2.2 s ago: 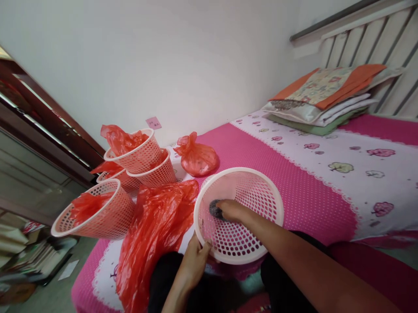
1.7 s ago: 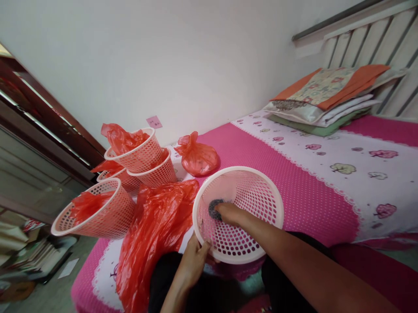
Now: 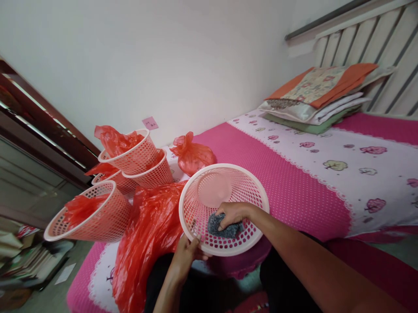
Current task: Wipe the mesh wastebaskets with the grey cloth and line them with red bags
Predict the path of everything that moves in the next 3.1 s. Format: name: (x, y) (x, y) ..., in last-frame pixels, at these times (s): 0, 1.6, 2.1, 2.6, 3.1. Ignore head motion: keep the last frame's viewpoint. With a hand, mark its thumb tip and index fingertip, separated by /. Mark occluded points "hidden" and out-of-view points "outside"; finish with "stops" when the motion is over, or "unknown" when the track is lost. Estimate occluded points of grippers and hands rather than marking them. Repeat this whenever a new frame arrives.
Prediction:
pink mesh wastebasket: (224, 210) (204, 201) (202, 189) stops
grey cloth: (223, 226) (262, 165) (246, 170) (258, 171) (275, 203)
left hand: (204, 231)/(198, 224) (169, 190)/(173, 192) (166, 191)/(172, 195) (169, 274)/(169, 259) (173, 253)/(175, 254)
right hand: (220, 232)/(219, 229) (266, 160)/(265, 159) (245, 161)/(247, 163) (262, 163)/(263, 163) (270, 195)/(273, 196)

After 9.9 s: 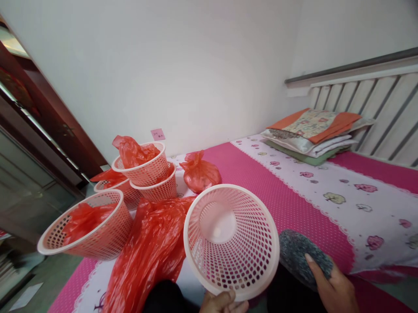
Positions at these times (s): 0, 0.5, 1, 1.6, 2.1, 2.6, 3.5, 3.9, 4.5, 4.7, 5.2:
pink mesh wastebasket: (231, 242) (228, 246) (230, 244) (235, 248) (234, 247) (234, 249) (238, 251) (237, 251) (232, 247) stops
grey cloth: (304, 256) (297, 254) (300, 255) (303, 256) (290, 256) (274, 256) (217, 241) (215, 245) (217, 275) (222, 281) (237, 296)
left hand: (232, 291)/(227, 270) (229, 299)/(224, 273) (233, 295)/(227, 271) (234, 304)/(228, 277) (234, 301)/(228, 275) (236, 304)/(229, 280) (235, 308)/(229, 280) (235, 307)/(229, 280) (231, 303)/(230, 281) (230, 297)/(231, 278) (224, 290)/(228, 286)
right hand: (308, 255)/(308, 252) (300, 251)/(300, 250) (306, 252)/(306, 251) (306, 253)/(305, 250) unknown

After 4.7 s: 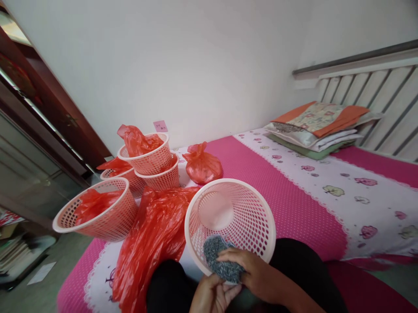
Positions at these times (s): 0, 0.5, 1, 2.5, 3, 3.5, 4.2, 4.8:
pink mesh wastebasket: (230, 230) (231, 232) (230, 230) (243, 236) (242, 235) (243, 235) (236, 230) (226, 223)
grey cloth: (221, 258) (234, 270) (241, 245) hidden hidden hidden (238, 267) (249, 263)
left hand: (228, 272)/(230, 257) (223, 266)/(227, 264) (231, 269)/(224, 261) (237, 271)/(235, 270) (237, 273)/(237, 268) (234, 265)/(237, 268) (229, 258)/(235, 261) (222, 253)/(224, 258)
right hand: (236, 276)/(217, 260) (252, 285)/(230, 275) (260, 261)/(238, 239) unknown

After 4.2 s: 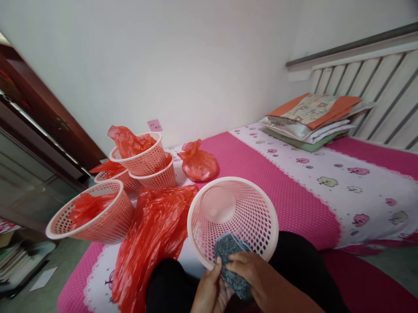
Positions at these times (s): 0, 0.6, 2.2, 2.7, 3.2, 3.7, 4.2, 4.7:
pink mesh wastebasket: (233, 226) (222, 220) (220, 189) (215, 190) stops
grey cloth: (234, 263) (245, 258) (280, 226) (281, 227) (268, 197) (260, 211) stops
red plastic bag: (153, 235) (153, 235) (153, 235) (153, 235) (153, 235) (153, 235) (153, 235) (148, 249)
left hand: (224, 254)/(231, 257) (218, 250)/(220, 254) (197, 186)/(198, 196) (184, 246)/(184, 243) (173, 292)/(179, 274) (174, 292)/(182, 276) (142, 281)/(141, 271) (122, 286)/(124, 285)
right hand: (248, 279)/(227, 268) (257, 282)/(243, 272) (288, 231)/(288, 227) (287, 229)/(287, 227) (273, 212)/(268, 198) (264, 217)/(260, 213) (268, 218)/(265, 217) (271, 223)/(267, 222)

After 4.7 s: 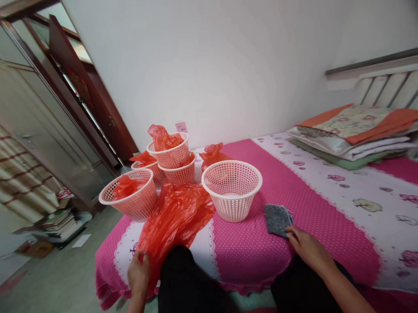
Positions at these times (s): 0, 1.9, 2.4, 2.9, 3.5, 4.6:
red plastic bag: (168, 226) hidden hidden (190, 233) (199, 242) (207, 254)
right hand: (287, 232)/(283, 232) (282, 238)/(278, 237) (275, 236)/(270, 237) (252, 241)/(238, 243) (241, 240)/(230, 243) (234, 254)/(229, 254)

